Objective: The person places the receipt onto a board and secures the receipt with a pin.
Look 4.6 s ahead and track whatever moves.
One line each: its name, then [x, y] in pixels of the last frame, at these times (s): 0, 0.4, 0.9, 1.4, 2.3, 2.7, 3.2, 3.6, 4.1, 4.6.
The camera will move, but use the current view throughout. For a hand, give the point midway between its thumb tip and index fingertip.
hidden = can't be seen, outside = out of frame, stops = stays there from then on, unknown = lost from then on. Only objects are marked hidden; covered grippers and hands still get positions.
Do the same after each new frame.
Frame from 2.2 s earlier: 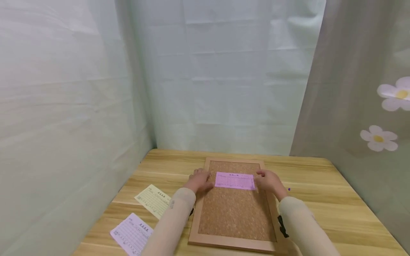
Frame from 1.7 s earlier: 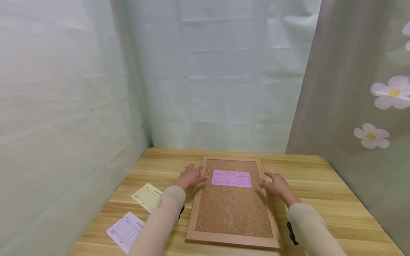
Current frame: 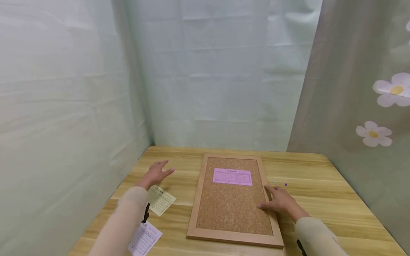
yellow paper receipt: [159, 199] [159, 199] [159, 199] [159, 199] [159, 199] [159, 199] [149, 200] [148, 200] [149, 200] [157, 197]
left hand: [163, 166] [150, 168] [138, 176] [132, 182] [128, 191] [128, 192] stops

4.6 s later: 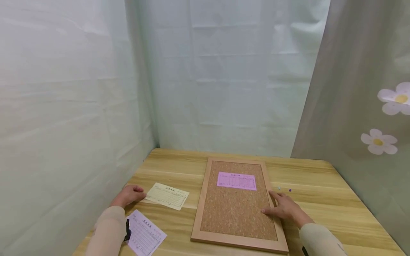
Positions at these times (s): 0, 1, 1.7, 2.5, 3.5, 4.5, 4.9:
yellow paper receipt: [167, 196] [168, 196] [169, 196] [169, 196] [168, 195] [168, 182] [170, 175]
left hand: [136, 194] [140, 195] [146, 189] [149, 188] [145, 190] [145, 178] [147, 173]

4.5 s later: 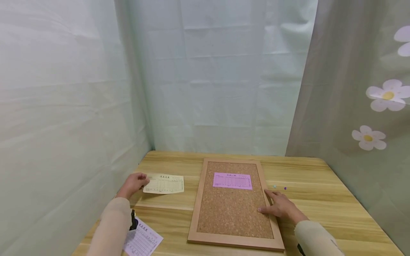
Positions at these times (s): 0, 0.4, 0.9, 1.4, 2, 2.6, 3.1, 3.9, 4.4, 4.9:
yellow paper receipt: [164, 184] [166, 177] [172, 171] [186, 168] [203, 170] [214, 176] [222, 181] [229, 187] [232, 190] [232, 192]
left hand: [140, 181] [143, 176] [149, 172] [161, 168] [177, 170] [188, 175] [196, 179] [204, 184] [207, 186] [208, 188]

